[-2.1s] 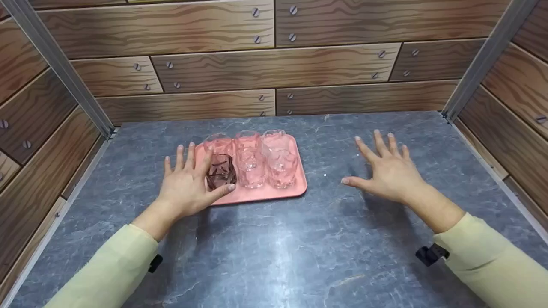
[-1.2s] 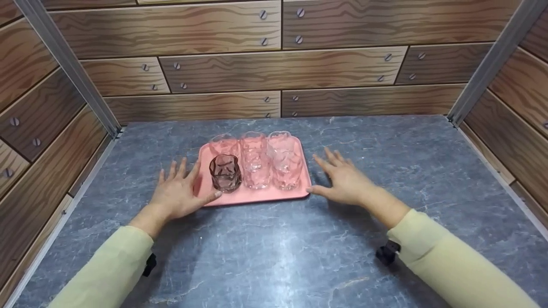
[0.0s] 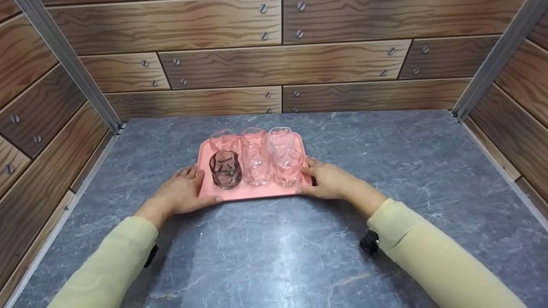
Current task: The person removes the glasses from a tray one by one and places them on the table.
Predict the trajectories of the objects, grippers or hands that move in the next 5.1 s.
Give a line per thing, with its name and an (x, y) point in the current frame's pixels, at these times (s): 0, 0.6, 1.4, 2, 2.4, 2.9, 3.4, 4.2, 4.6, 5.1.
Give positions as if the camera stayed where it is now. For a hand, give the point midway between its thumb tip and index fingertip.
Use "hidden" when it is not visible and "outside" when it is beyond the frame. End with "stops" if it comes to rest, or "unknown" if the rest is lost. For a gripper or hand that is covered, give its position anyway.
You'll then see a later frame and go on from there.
pink plastic tray: (254, 168) (256, 171) (265, 184) (272, 196) (277, 202) (281, 208) stops
pink faceted glass: (287, 167) (289, 170) (301, 185) (312, 199) (317, 206) (321, 213) stops
clear faceted glass: (281, 141) (283, 143) (294, 156) (302, 167) (308, 172) (312, 178) stops
pink faceted glass: (257, 167) (258, 170) (267, 185) (276, 198) (280, 204) (284, 211) stops
pink faceted glass: (253, 141) (255, 144) (264, 156) (272, 166) (276, 172) (281, 177) stops
dark smoky glass: (225, 169) (227, 172) (234, 186) (241, 199) (244, 206) (248, 212) stops
pink faceted glass: (223, 142) (225, 144) (233, 157) (240, 167) (243, 173) (247, 178) stops
left hand: (222, 186) (222, 188) (228, 203) (234, 215) (238, 222) (241, 228) stops
right hand: (306, 182) (308, 186) (320, 202) (330, 216) (336, 223) (341, 231) unknown

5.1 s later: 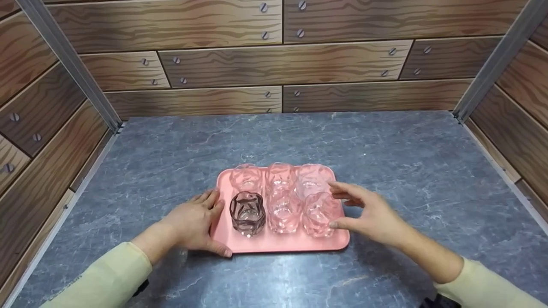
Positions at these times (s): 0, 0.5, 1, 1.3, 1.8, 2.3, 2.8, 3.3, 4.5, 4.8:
pink faceted glass: (321, 214) (322, 214) (323, 215) (322, 214) (325, 218) (354, 196) (378, 148) (371, 123) (348, 141) (347, 141)
right hand: (334, 206) (328, 209) (326, 212) (325, 213) (328, 213) (356, 195) (382, 145) (377, 119) (354, 136) (353, 136)

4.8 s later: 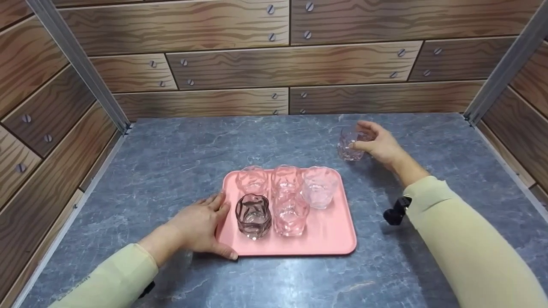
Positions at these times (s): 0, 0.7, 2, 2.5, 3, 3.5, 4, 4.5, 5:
clear faceted glass: (319, 187) (319, 187) (319, 187) (319, 187) (320, 187) (319, 187) (329, 177) (361, 147) (394, 127)
right hand: (360, 139) (368, 126) (326, 183) (325, 184) (324, 186) (323, 185) (332, 177) (364, 147) (397, 124)

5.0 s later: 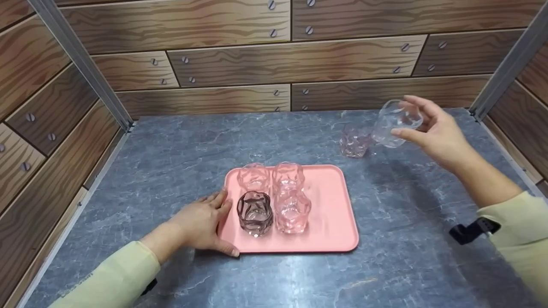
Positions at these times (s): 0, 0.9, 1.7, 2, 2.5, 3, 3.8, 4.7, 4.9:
clear faceted glass: (396, 123) (403, 137) (395, 144) stops
right hand: (400, 120) (408, 131) (400, 140) (401, 138) (407, 130) (381, 133) (308, 200) (294, 208) (295, 208)

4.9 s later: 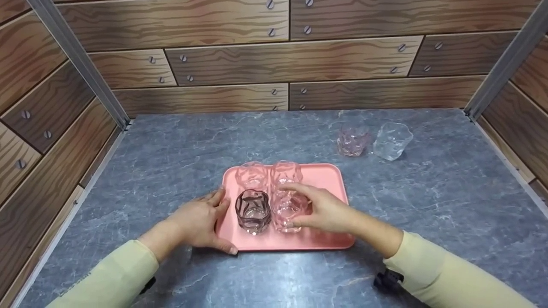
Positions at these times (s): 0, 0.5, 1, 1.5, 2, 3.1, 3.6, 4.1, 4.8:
pink faceted glass: (290, 210) (297, 215) (314, 219) (338, 184) (362, 159) (368, 168) (364, 168) stops
right hand: (293, 206) (300, 212) (314, 217) (341, 185) (362, 158) (370, 162) (364, 164) (363, 163) (358, 148)

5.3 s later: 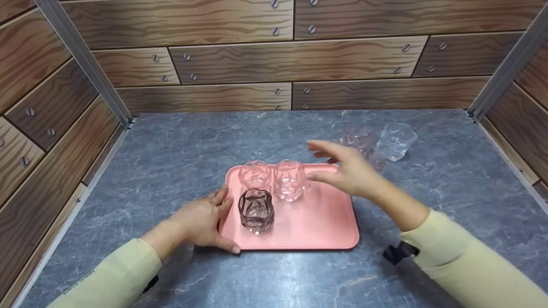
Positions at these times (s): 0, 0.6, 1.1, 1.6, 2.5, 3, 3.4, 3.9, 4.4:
pink faceted glass: (289, 181) (289, 181) (290, 180) (291, 182) (318, 191) (359, 176) (395, 164) (421, 158) (412, 164)
right hand: (314, 164) (296, 176) (295, 177) (296, 179) (321, 188) (360, 172) (394, 156) (423, 149) (414, 157)

